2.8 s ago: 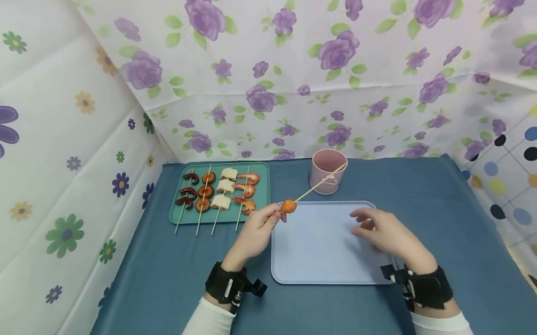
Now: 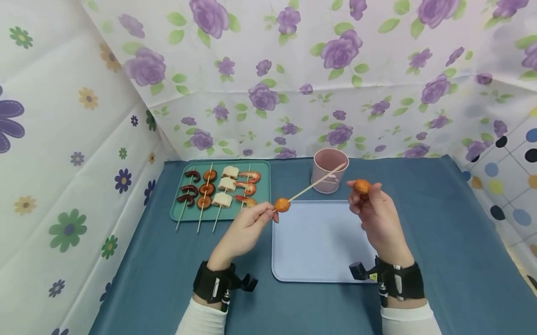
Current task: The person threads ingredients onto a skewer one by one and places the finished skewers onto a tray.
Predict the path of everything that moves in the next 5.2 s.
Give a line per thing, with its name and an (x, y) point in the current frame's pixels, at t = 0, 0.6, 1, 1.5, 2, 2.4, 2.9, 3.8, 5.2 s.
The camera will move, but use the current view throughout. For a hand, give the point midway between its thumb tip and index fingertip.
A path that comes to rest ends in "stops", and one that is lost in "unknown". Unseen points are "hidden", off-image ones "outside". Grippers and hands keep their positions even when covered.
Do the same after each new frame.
wooden skewer: (310, 187) (323, 202) (323, 203) (316, 202) (323, 203) (332, 202) (329, 199) (318, 195) (310, 193)
orange meatball: (282, 205) (293, 215) (293, 215) (288, 211) (294, 213) (305, 219) (300, 214) (291, 210) (285, 207)
orange meatball: (362, 187) (368, 181) (366, 181) (348, 189) (350, 189) (334, 201) (327, 198) (318, 194) (312, 193)
left hand: (273, 214) (282, 223) (281, 223) (278, 220) (282, 221) (291, 228) (289, 224) (281, 219) (275, 217)
right hand: (352, 185) (358, 175) (354, 177) (340, 186) (338, 187) (324, 197) (314, 196) (322, 188) (356, 221)

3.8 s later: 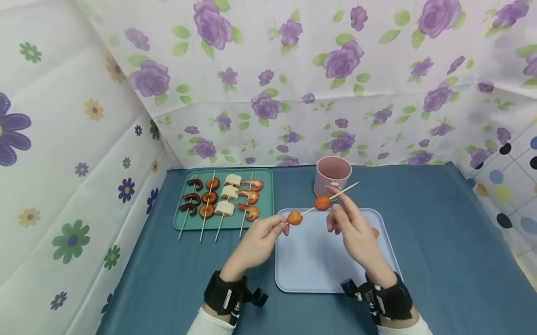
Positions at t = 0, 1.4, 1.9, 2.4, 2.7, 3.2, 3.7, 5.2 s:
wooden skewer: (321, 203) (313, 201) (316, 203) (327, 215) (330, 217) (332, 220) (334, 220) (276, 185)
orange meatball: (294, 218) (289, 215) (291, 217) (299, 227) (301, 228) (303, 229) (303, 230) (267, 200)
orange meatball: (322, 203) (315, 200) (317, 202) (327, 215) (331, 217) (332, 220) (333, 221) (279, 181)
orange meatball: (374, 233) (371, 230) (376, 217) (385, 205) (384, 203) (382, 205) (378, 206) (290, 166)
left hand: (285, 227) (278, 225) (280, 227) (287, 234) (289, 235) (290, 237) (291, 237) (264, 211)
right hand: (326, 196) (360, 229) (364, 217) (370, 200) (372, 198) (370, 203) (367, 204) (364, 198)

